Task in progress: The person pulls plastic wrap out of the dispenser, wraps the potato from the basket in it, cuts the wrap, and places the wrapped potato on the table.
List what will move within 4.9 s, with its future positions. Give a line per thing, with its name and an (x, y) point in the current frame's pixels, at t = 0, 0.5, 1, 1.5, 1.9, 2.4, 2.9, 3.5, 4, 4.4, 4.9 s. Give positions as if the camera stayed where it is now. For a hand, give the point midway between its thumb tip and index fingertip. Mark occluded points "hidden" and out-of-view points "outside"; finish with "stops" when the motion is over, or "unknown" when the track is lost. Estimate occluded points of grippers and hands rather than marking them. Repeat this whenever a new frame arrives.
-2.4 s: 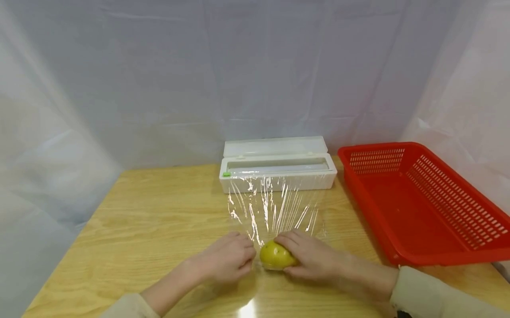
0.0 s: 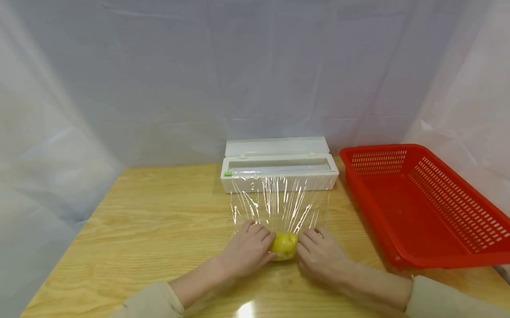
yellow potato: (284, 245) (283, 245) (282, 246) (282, 245) (284, 243) (284, 242) (284, 239) (282, 237) (279, 238) (278, 235) (278, 233)
left hand: (269, 241) (268, 239) (269, 238) (263, 232) (270, 249) (266, 241) (266, 233) (265, 229) (265, 227) (264, 225) (264, 222)
right hand: (290, 245) (284, 241) (281, 243) (280, 243) (280, 241) (282, 240) (281, 236) (281, 230) (274, 234) (277, 236) (276, 229)

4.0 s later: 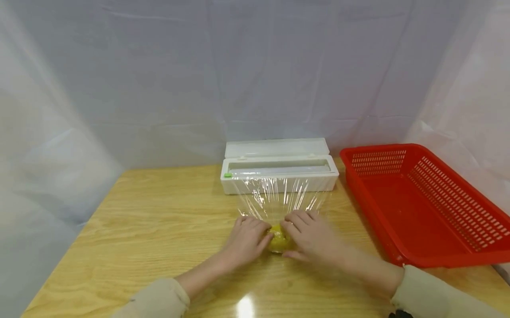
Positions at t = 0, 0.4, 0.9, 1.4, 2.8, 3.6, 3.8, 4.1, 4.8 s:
yellow potato: (280, 238) (278, 236) (278, 234) (282, 233) (285, 227) (285, 227) stops
right hand: (275, 235) (277, 237) (276, 230) (280, 230) (278, 220) stops

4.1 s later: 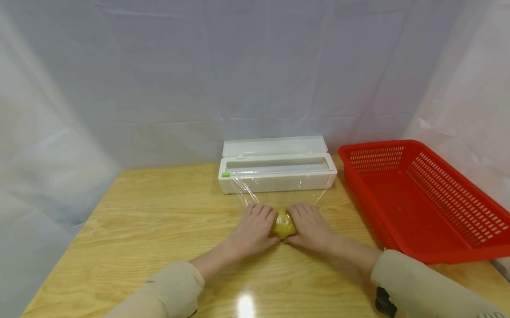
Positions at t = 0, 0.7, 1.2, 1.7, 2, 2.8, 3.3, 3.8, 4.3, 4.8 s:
yellow potato: (284, 224) (284, 222) (282, 220) (281, 218) (280, 217) (282, 213) (281, 210) (280, 207) (279, 204) (278, 201)
left hand: (270, 223) (270, 222) (270, 218) (270, 216) (272, 213) (269, 214) (269, 210) (270, 207) (266, 206) (264, 203)
right hand: (278, 223) (277, 222) (276, 219) (276, 218) (275, 216) (275, 212) (275, 210) (275, 206) (275, 201) (274, 200)

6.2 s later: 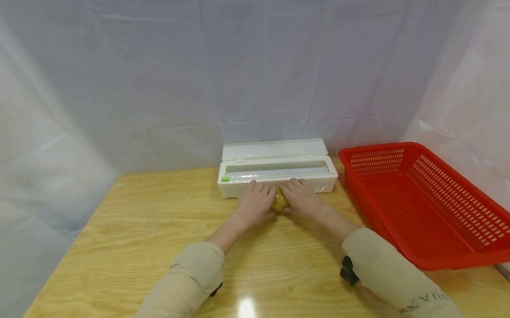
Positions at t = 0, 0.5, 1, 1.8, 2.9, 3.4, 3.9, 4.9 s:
left hand: (268, 199) (266, 196) (266, 197) (265, 196) (266, 197) (256, 191) (236, 183) (212, 179)
right hand: (274, 198) (274, 197) (273, 197) (272, 196) (272, 197) (269, 197) (271, 195) (299, 174)

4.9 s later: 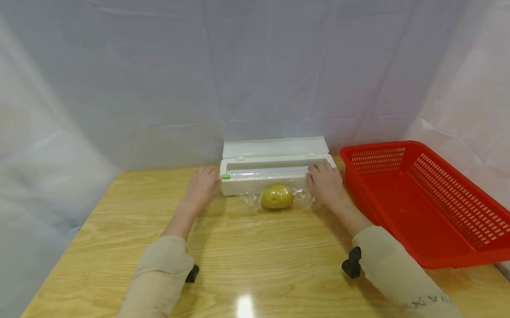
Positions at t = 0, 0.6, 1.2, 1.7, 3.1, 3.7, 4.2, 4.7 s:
green slide cutter: (226, 176) (227, 175) (228, 176) (231, 176) (234, 176) (235, 176) (236, 176) (239, 176)
left hand: (213, 177) (220, 177) (222, 176) (224, 175) (228, 176) stops
right hand: (301, 172) (316, 174) stops

